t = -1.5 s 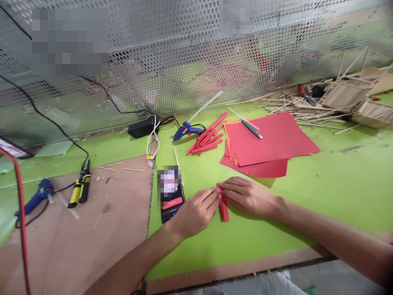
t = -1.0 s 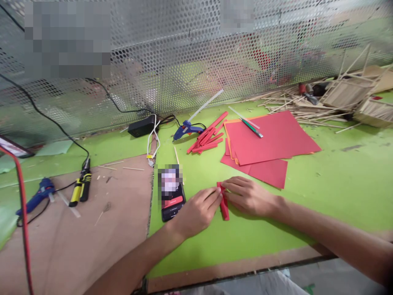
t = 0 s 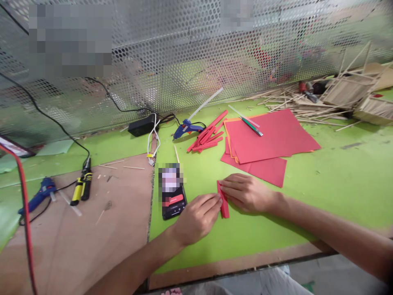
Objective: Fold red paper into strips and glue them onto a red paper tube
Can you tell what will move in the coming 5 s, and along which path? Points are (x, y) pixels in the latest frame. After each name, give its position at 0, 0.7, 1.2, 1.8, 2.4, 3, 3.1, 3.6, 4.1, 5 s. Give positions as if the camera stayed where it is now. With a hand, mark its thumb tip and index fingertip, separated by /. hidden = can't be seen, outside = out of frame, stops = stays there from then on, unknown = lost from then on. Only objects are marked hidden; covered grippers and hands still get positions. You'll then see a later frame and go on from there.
left hand: (218, 210)/(225, 203) (219, 218)/(224, 204) (215, 223)/(223, 212) (217, 221)/(222, 209) (217, 216)/(223, 202) (216, 219)/(220, 210) (216, 219)/(220, 210) (216, 217)/(222, 209) (220, 211)/(221, 201) (226, 226)/(223, 198)
right hand: (227, 197)/(218, 191) (227, 198)/(220, 193) (227, 198)/(221, 194) (225, 201)/(221, 196) (225, 200)/(221, 196) (227, 205)/(227, 203) (227, 204)/(227, 204) (226, 204)/(225, 203) stops

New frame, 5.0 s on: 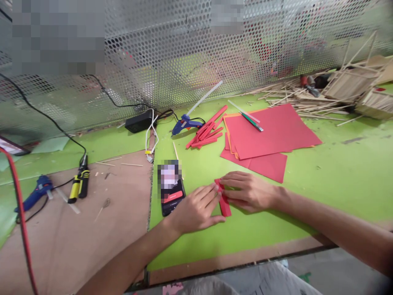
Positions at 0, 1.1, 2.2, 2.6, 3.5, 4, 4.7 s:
left hand: (226, 222)/(223, 194) (225, 217)/(221, 203) (222, 222)/(224, 215) stops

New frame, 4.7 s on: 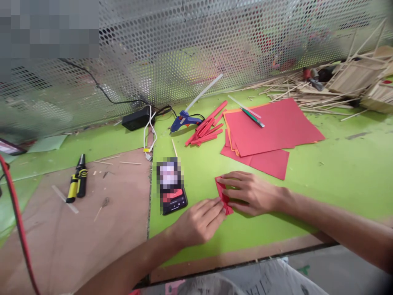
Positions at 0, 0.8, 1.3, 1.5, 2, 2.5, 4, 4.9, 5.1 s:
left hand: (221, 217)/(227, 212) (226, 221)/(226, 214) (223, 222)/(226, 213) (223, 223)/(226, 213) (222, 221)/(226, 214) (221, 216)/(222, 204) (220, 219)/(222, 201) (216, 199)/(223, 194) (218, 196)/(222, 192)
right hand: (229, 203)/(226, 199) (229, 201)/(225, 198) (227, 203)/(226, 199) (226, 203)/(226, 199) (226, 203)/(222, 197) (227, 204)/(224, 198) (227, 204)/(225, 199) (227, 209)/(222, 205) (226, 209)/(225, 207)

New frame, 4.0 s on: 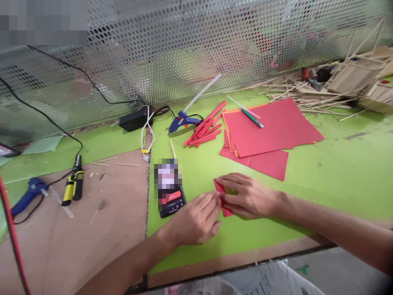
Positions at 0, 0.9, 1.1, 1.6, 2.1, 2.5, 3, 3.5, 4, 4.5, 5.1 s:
left hand: (219, 221)/(221, 203) (215, 201)/(222, 196) (217, 198)/(222, 194) (215, 195)/(218, 192) (213, 196)/(215, 196) (216, 202)/(217, 202) (220, 202)/(224, 197) (219, 201)/(219, 188) (220, 204)/(218, 189) (217, 198)/(217, 186) (213, 196)/(218, 184)
right hand: (226, 206)/(225, 200) (226, 211)/(222, 207) (226, 211)/(225, 209) (223, 192)/(221, 190) (226, 191)/(228, 193) (227, 198)/(231, 199) (224, 198)/(225, 202) (226, 200)/(228, 201) (228, 200)/(235, 207) (232, 194)/(235, 199) (235, 191)/(238, 195)

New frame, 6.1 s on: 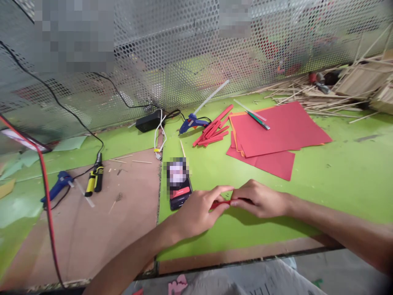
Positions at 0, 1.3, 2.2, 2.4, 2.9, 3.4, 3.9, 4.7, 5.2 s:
folded red paper strip: (228, 202) (225, 185) (226, 172) (213, 148) (217, 134) (213, 135) stops
small red paper square: hidden hidden hidden hidden hidden (260, 150) (259, 152) (239, 159) (243, 181)
stack of large red and orange sheets: (278, 129) (278, 129) (278, 129) (278, 129) (280, 127) (286, 121) (286, 120) (285, 123) (281, 127)
left hand: (230, 207)/(237, 189) (218, 188)/(222, 179) (222, 175)/(225, 173) (212, 151)/(216, 147) (217, 146)/(221, 137) (238, 151)/(239, 147) (240, 154)/(247, 151) (260, 179)/(247, 158) (245, 205)/(255, 191)
right hand: (231, 205)/(236, 211) (240, 186)/(237, 186) (240, 172)/(238, 165) (247, 157)/(250, 150) (255, 151)/(251, 148) (272, 120)/(276, 125) (269, 124)/(265, 112) (257, 140)/(255, 143) (249, 156)/(244, 146)

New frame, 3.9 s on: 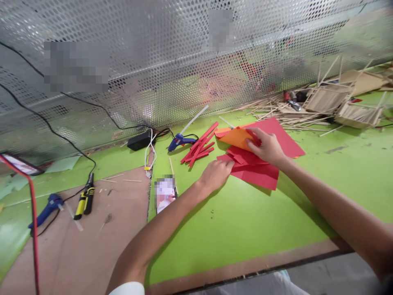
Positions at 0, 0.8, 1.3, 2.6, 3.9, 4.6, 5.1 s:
small red paper square: (243, 166) (225, 174) (228, 196) (202, 187) (208, 208) (204, 218) (202, 217)
stack of large red and orange sheets: (263, 138) (262, 140) (259, 143) (252, 146) stops
left hand: (226, 168)/(233, 165) (244, 193)/(233, 172) (231, 221)/(239, 205) (202, 208)/(202, 201) (175, 247)/(180, 241) (170, 229)/(171, 222) (178, 228)/(175, 212)
right hand: (249, 140)/(246, 129) (241, 154)/(241, 157) (235, 170)/(230, 160) (209, 198)/(214, 201) (221, 231)/(211, 224) (218, 237)/(212, 234) (216, 230)/(210, 229)

